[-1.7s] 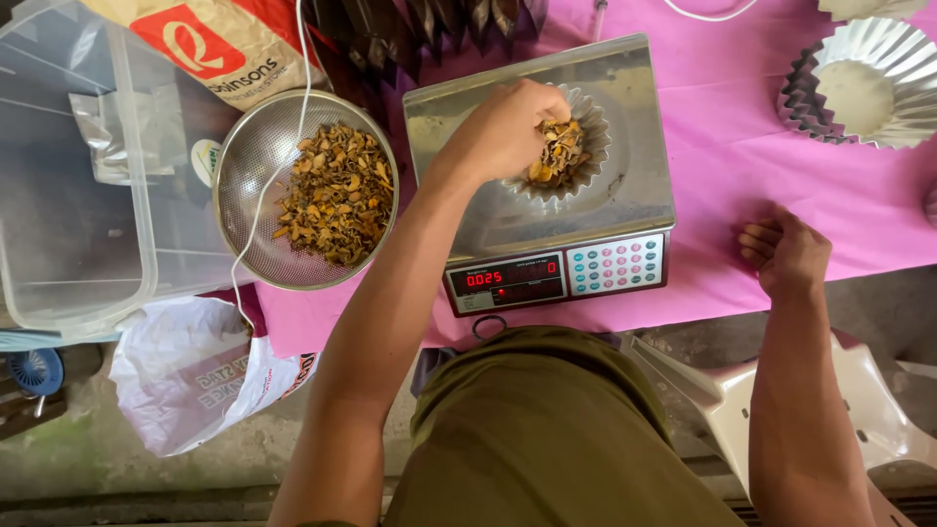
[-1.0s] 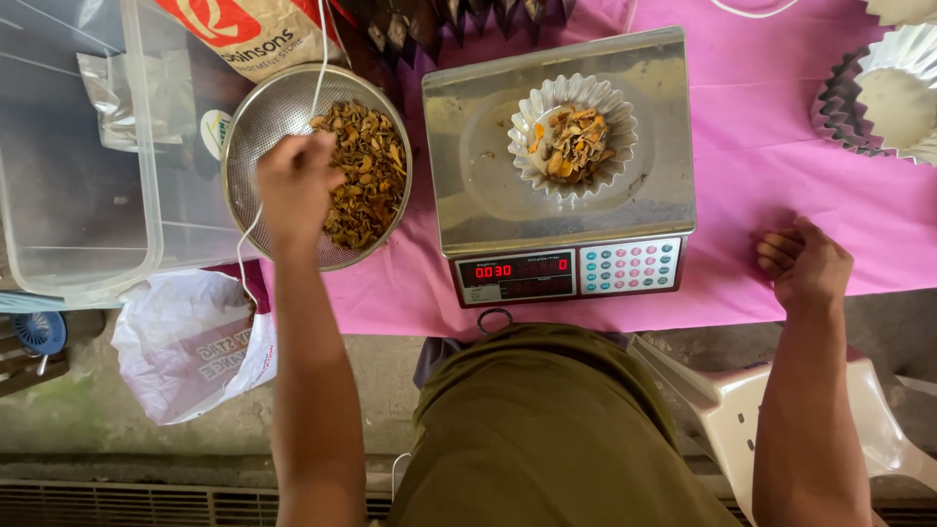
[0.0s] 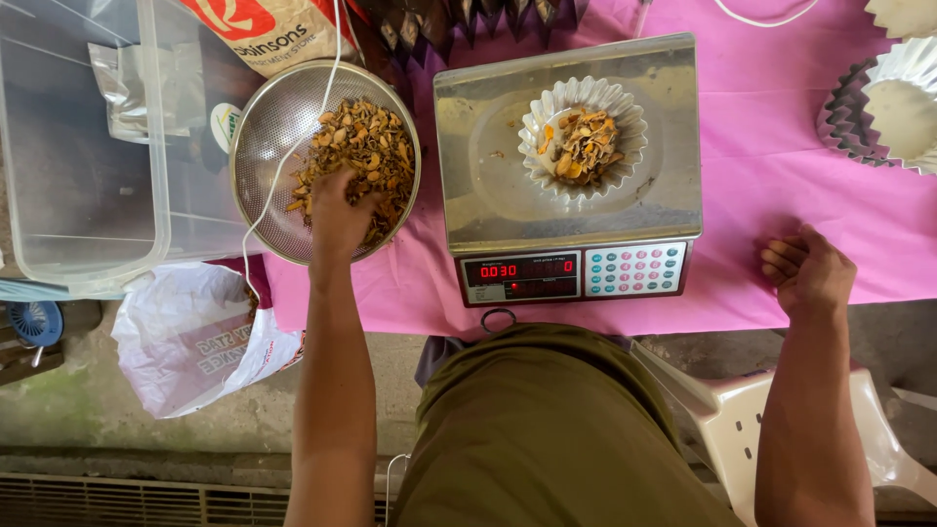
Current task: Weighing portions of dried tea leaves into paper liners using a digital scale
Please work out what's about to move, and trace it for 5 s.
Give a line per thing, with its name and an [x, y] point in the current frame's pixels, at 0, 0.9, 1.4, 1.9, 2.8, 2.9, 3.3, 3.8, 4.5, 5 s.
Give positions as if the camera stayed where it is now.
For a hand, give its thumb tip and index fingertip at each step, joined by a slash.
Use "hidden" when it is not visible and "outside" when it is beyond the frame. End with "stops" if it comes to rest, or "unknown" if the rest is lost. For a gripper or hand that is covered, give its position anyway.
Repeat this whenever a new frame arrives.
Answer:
fluted metal tin cup: [583, 138] [583, 138] [583, 138] [583, 138] [583, 138] [583, 138] [583, 138] [583, 138] [728, 215] [899, 247]
left hand: [378, 198]/[356, 172] [375, 212]/[377, 180] [346, 192]/[342, 178] [498, 138]/[504, 123] [497, 138]/[500, 153] [493, 139]/[477, 171] [465, 231]/[462, 261] [440, 415]/[443, 426] [507, 454]/[512, 459] [681, 387]/[672, 387]
right hand: [799, 226]/[788, 242] [798, 227]/[788, 242] [797, 225]/[787, 239] [799, 223]/[790, 237] [799, 223]/[786, 239] [799, 223]/[787, 240] [799, 225]/[787, 237] [634, 184]/[667, 165] [764, 267]/[754, 257] [923, 296]/[906, 285]

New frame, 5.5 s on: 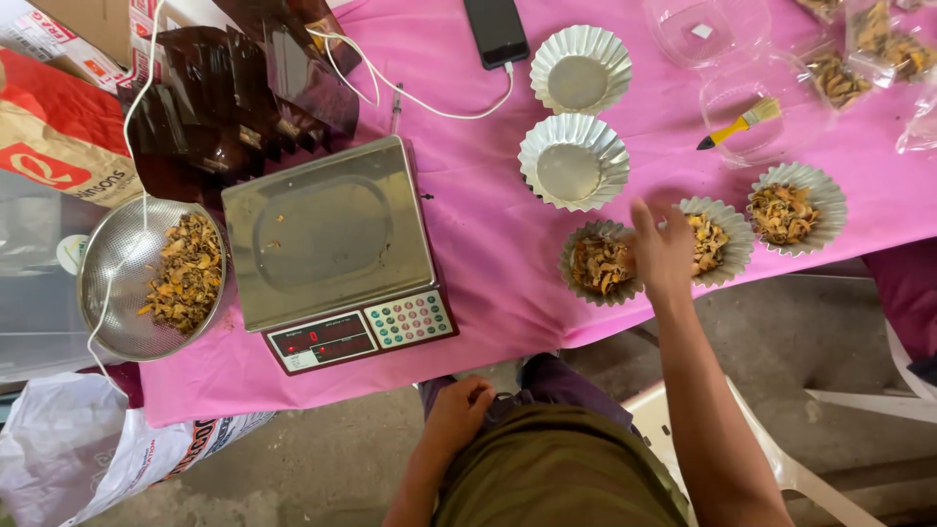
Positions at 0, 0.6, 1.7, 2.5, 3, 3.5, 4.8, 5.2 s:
fluted metal tin cup: [574, 161] [436, 185] [310, 235] stops
left hand: [492, 390]/[492, 392] [396, 362]/[397, 364] [170, 289]/[162, 283] [176, 290]/[177, 279] [252, 253]/[254, 237] [202, 252]/[211, 254] [275, 248]/[262, 256] [182, 249]/[195, 240]
right hand: [636, 199]/[649, 201] [489, 200]/[484, 192] [517, 298]/[522, 310] [532, 301]/[533, 311] [528, 300]/[529, 314] [500, 259]/[497, 276] [534, 299]/[529, 319] [536, 299]/[531, 319]

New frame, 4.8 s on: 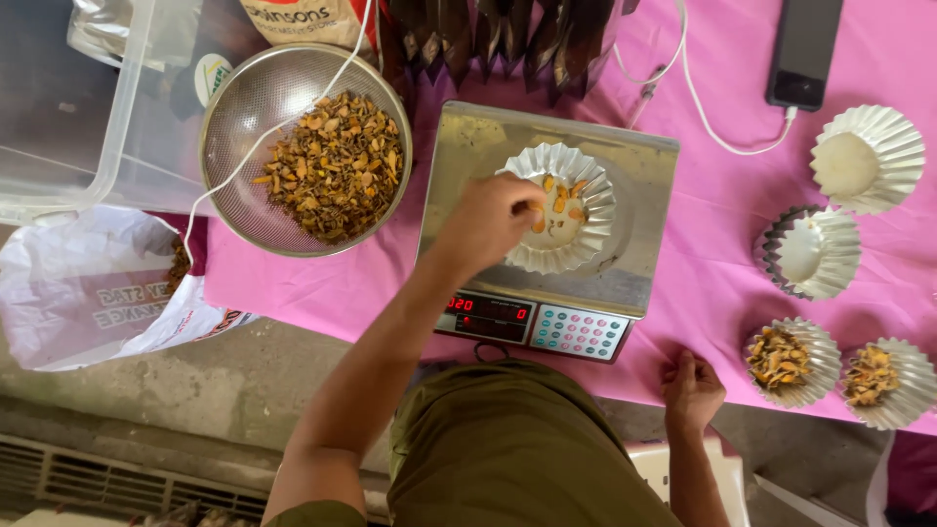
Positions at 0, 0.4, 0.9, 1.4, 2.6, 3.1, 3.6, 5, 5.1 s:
left hand: [531, 215]/[525, 222] [375, 146]/[389, 141] [327, 133]/[320, 109] [309, 128]/[304, 119] [489, 201]/[499, 195] [342, 184]/[347, 190] [307, 198]/[300, 186] [310, 186]/[323, 191] [284, 177]/[290, 168]

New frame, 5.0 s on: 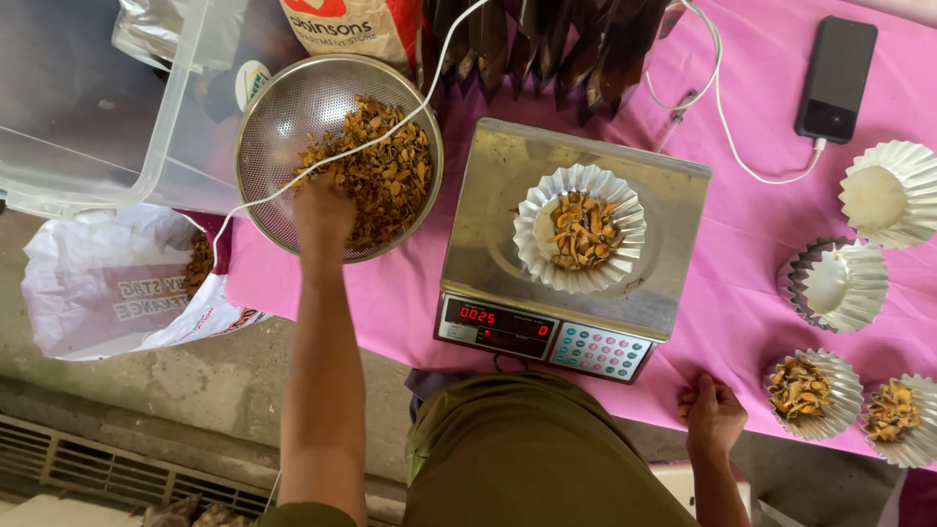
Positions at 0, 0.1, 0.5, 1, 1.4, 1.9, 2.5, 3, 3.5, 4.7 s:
left hand: [339, 193]/[352, 198] [315, 183]/[320, 173] [343, 184]/[339, 167] [325, 161]/[325, 152] [353, 180]/[348, 167] [566, 224]/[573, 206] [353, 207]/[334, 196] [359, 241]/[343, 197] [342, 238]/[338, 208] [573, 240]/[582, 232]

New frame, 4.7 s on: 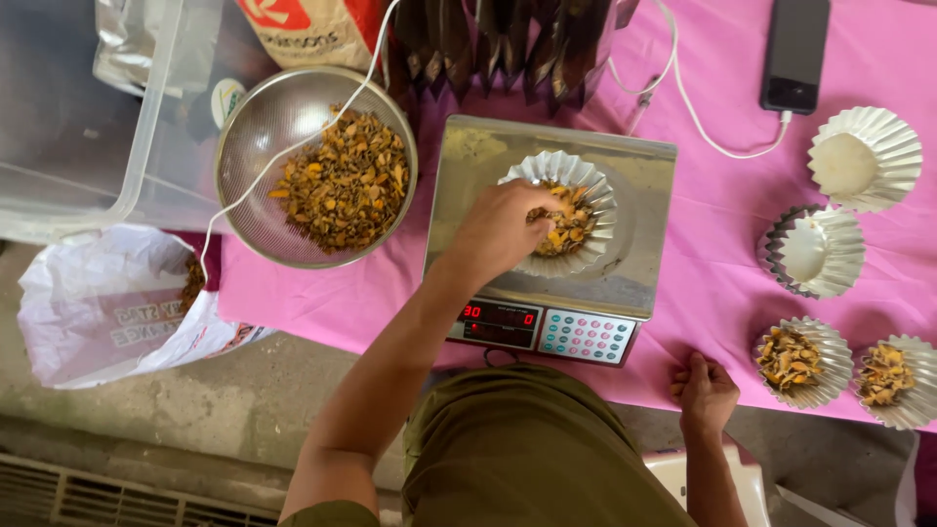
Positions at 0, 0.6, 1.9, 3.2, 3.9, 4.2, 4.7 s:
left hand: [545, 224]/[554, 216] [313, 193]/[320, 190] [344, 207]/[346, 201] [313, 221]/[307, 207] [540, 225]/[547, 213] [532, 217]/[538, 200] [527, 210]/[527, 186]

